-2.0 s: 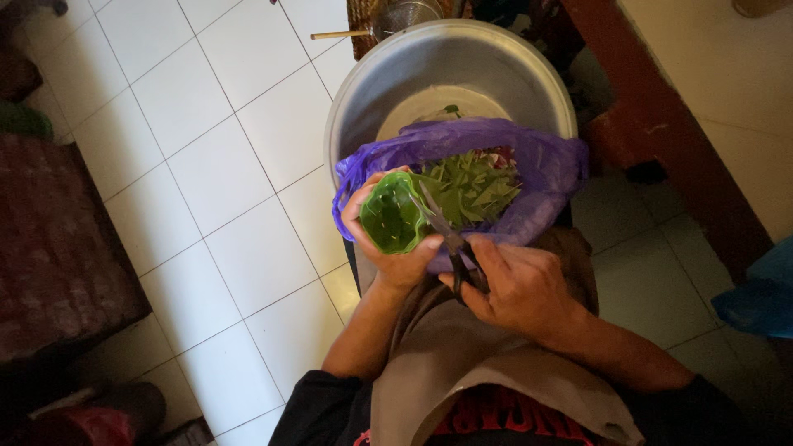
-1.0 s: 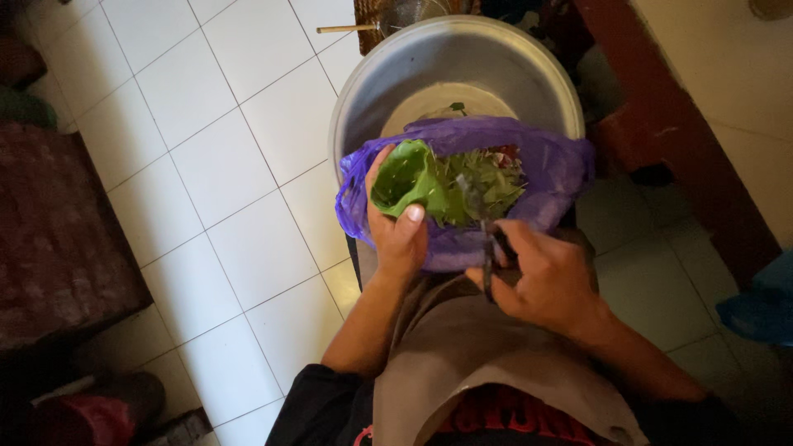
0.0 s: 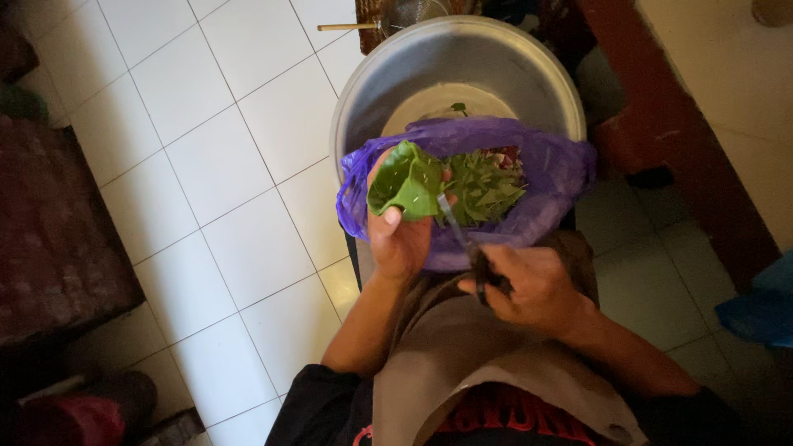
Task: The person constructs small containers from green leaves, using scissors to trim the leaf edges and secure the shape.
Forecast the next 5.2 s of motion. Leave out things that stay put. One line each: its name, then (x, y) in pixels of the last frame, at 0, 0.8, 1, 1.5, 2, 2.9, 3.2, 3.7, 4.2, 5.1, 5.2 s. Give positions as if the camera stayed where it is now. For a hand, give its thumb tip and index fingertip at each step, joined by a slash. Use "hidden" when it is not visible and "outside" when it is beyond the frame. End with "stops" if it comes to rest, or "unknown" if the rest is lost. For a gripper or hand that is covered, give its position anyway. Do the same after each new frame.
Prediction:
green leaf cup: (406, 183) (415, 185) (407, 187) (400, 198) (403, 209) (414, 191) (467, 221) (483, 218) (481, 226) (473, 236) (474, 235)
black-handled scissors: (470, 247) (477, 227) (467, 240) (466, 239) (458, 239) (481, 218) (493, 186) (514, 166) (507, 166) (494, 174) (495, 171)
left hand: (395, 211)/(395, 149) (395, 214)/(420, 154) (390, 218)/(403, 155) (405, 234)/(393, 157) (426, 243)/(393, 164) (405, 210)/(401, 172) (474, 237)/(455, 192) (419, 202)/(437, 217) (439, 211)/(425, 204) (441, 224)/(431, 223) (440, 220)/(427, 217)
right hand: (463, 284)/(477, 250) (465, 267)/(486, 222) (458, 277)/(483, 227) (459, 279)/(484, 233) (451, 273)/(473, 231) (471, 251)/(488, 231) (477, 218)/(488, 192) (498, 199)/(502, 178) (488, 204)/(497, 179) (483, 217)/(489, 187) (483, 217)/(491, 186)

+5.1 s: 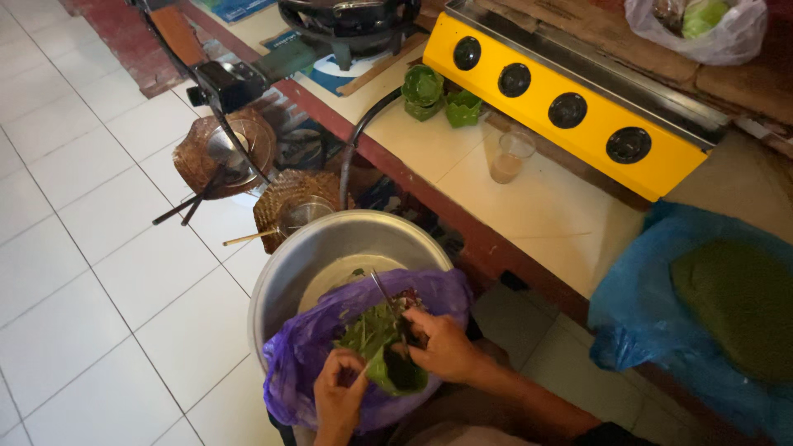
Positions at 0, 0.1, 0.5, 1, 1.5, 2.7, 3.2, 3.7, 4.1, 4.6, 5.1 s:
green leaf cup: (396, 369) (397, 368) (401, 361) (406, 372) (402, 361) (385, 343) (391, 350) (372, 345) (381, 373) (334, 409) (314, 362)
black-handled scissors: (394, 311) (394, 308) (399, 303) (390, 327) (405, 317) (390, 317) (398, 307) (442, 314) (422, 330) (388, 357) (430, 330)
left hand: (369, 369)/(360, 370) (368, 365)/(355, 366) (365, 347)/(354, 356) (384, 333)/(404, 345) (375, 334)/(401, 329) (368, 349)/(361, 321) (371, 318)/(398, 315) (341, 335)/(351, 317) (347, 351)/(387, 331) (283, 392)/(367, 367) (286, 370)/(300, 325)
right hand: (396, 348)/(395, 322) (396, 347)/(395, 321) (401, 341)/(400, 309) (405, 348)/(403, 320) (396, 332)/(401, 303) (408, 338)/(399, 313) (399, 331)/(404, 304) (439, 335)/(444, 319) (413, 358)/(404, 335) (412, 398)/(390, 371) (425, 362)/(417, 337)

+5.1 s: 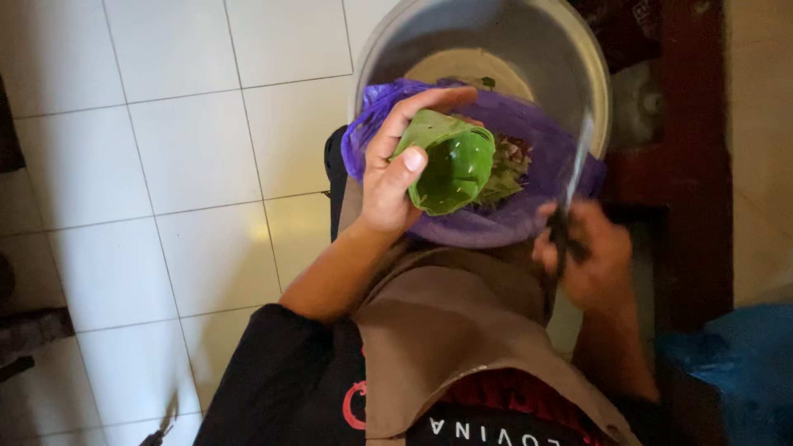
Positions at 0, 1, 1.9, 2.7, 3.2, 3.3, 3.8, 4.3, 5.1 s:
green leaf cup: (446, 162) (462, 162) (458, 164) (450, 157) (465, 157) (465, 158) (444, 133) (457, 146) (459, 145)
black-handled scissors: (566, 208) (508, 233) (500, 233) (483, 219) (486, 224) (487, 222) (495, 222) (506, 213) (510, 208)
left hand: (416, 150)/(448, 101) (450, 139)/(461, 109) (440, 131)/(460, 109) (432, 127)/(443, 106) (454, 125)/(463, 111) (456, 126)/(465, 113) (417, 108)/(448, 94) (428, 100)/(457, 100) (430, 122)/(447, 87)
right hand: (534, 236)/(540, 204) (525, 283)/(543, 226) (518, 286)/(523, 227) (501, 259)/(514, 217) (497, 259)/(512, 232) (496, 256)/(510, 238) (490, 252)/(508, 245) (506, 255)/(534, 213) (521, 260)/(549, 211)

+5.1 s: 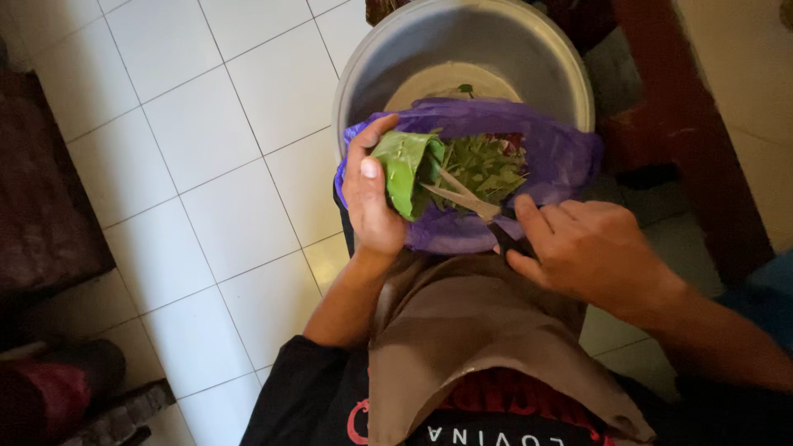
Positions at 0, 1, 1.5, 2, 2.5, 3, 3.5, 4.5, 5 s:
green leaf cup: (408, 171) (401, 176) (411, 180) (415, 181) (409, 178) (386, 152) (406, 176) (410, 185) (405, 185)
black-handled scissors: (487, 212) (477, 201) (478, 199) (477, 200) (481, 197) (499, 208) (496, 204) (503, 206) (496, 209)
left hand: (367, 161)/(388, 122) (355, 169)/(378, 122) (374, 163)/(397, 127) (375, 164)/(399, 130) (378, 169)/(403, 128) (332, 136)/(383, 129) (367, 151)/(398, 141) (375, 157)/(411, 143) (362, 154)/(408, 144)
right hand: (511, 260)/(524, 206) (505, 243)/(510, 194) (504, 236)/(513, 191) (505, 239)/(512, 193) (510, 231)/(513, 193) (509, 245)/(525, 221) (524, 242)/(532, 189) (544, 242)/(542, 181) (537, 248)/(535, 185)

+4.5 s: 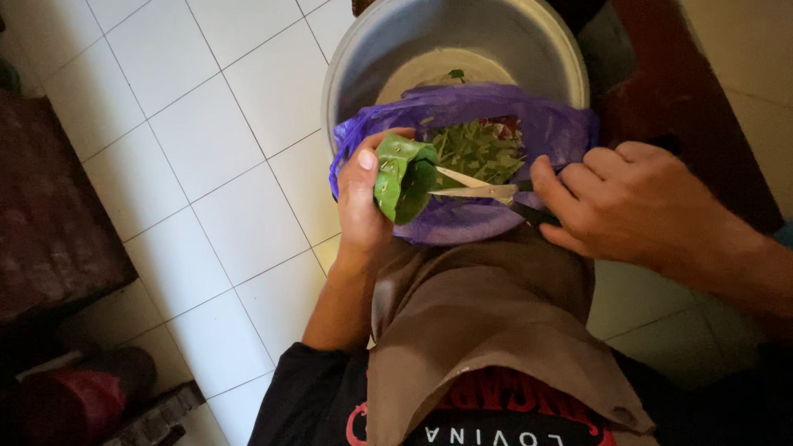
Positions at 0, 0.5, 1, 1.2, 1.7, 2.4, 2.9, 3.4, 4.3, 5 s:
green leaf cup: (405, 178) (400, 179) (400, 180) (398, 182) (403, 184) (403, 180) (411, 184) (424, 178) (424, 147) (422, 156)
black-handled scissors: (503, 193) (495, 197) (487, 189) (487, 187) (487, 186) (489, 186) (488, 187) (486, 192) (510, 197) (501, 188)
left hand: (365, 153)/(404, 135) (353, 151)/(402, 137) (349, 165)/(395, 135) (346, 166)/(392, 136) (353, 168)/(396, 138) (351, 162)/(400, 138) (366, 158)/(409, 142) (396, 151)/(425, 160) (386, 136)/(426, 144) (398, 143)/(430, 133)
right hand: (548, 228)/(542, 165) (541, 235)/(534, 170) (528, 225)/(522, 168) (530, 220)/(518, 169) (528, 214)/(521, 169) (529, 214)/(522, 172) (527, 216)/(522, 174) (517, 219)/(517, 189) (508, 223)/(519, 193) (525, 222)/(531, 177)

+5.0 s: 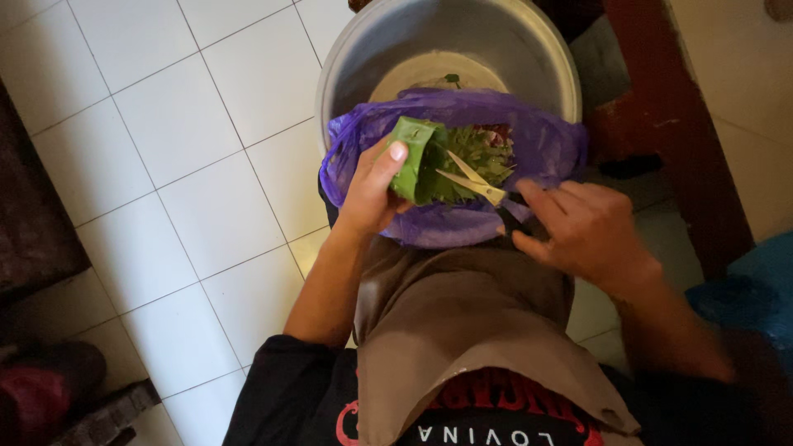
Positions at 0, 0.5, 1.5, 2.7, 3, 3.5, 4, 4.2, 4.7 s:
green leaf cup: (419, 160) (415, 163) (424, 172) (428, 173) (407, 142) (412, 148) (422, 152) (411, 152) (401, 184)
black-handled scissors: (494, 196) (492, 194) (496, 190) (489, 189) (498, 186) (500, 201) (489, 228) (481, 233) (470, 234)
left hand: (398, 145)/(428, 137) (400, 143)/(423, 144) (408, 142)/(426, 164) (409, 140)/(433, 166) (410, 124)/(393, 126) (367, 124)/(414, 110) (369, 124)/(405, 94) (358, 149)/(383, 99) (382, 216)/(371, 136)
right hand: (515, 231)/(524, 187) (520, 233)/(526, 181) (535, 222)/(523, 168) (521, 220)/(519, 181) (522, 223)/(529, 187) (502, 239)/(514, 215) (482, 266)/(481, 238) (474, 271)/(472, 241) (464, 283)/(462, 251)

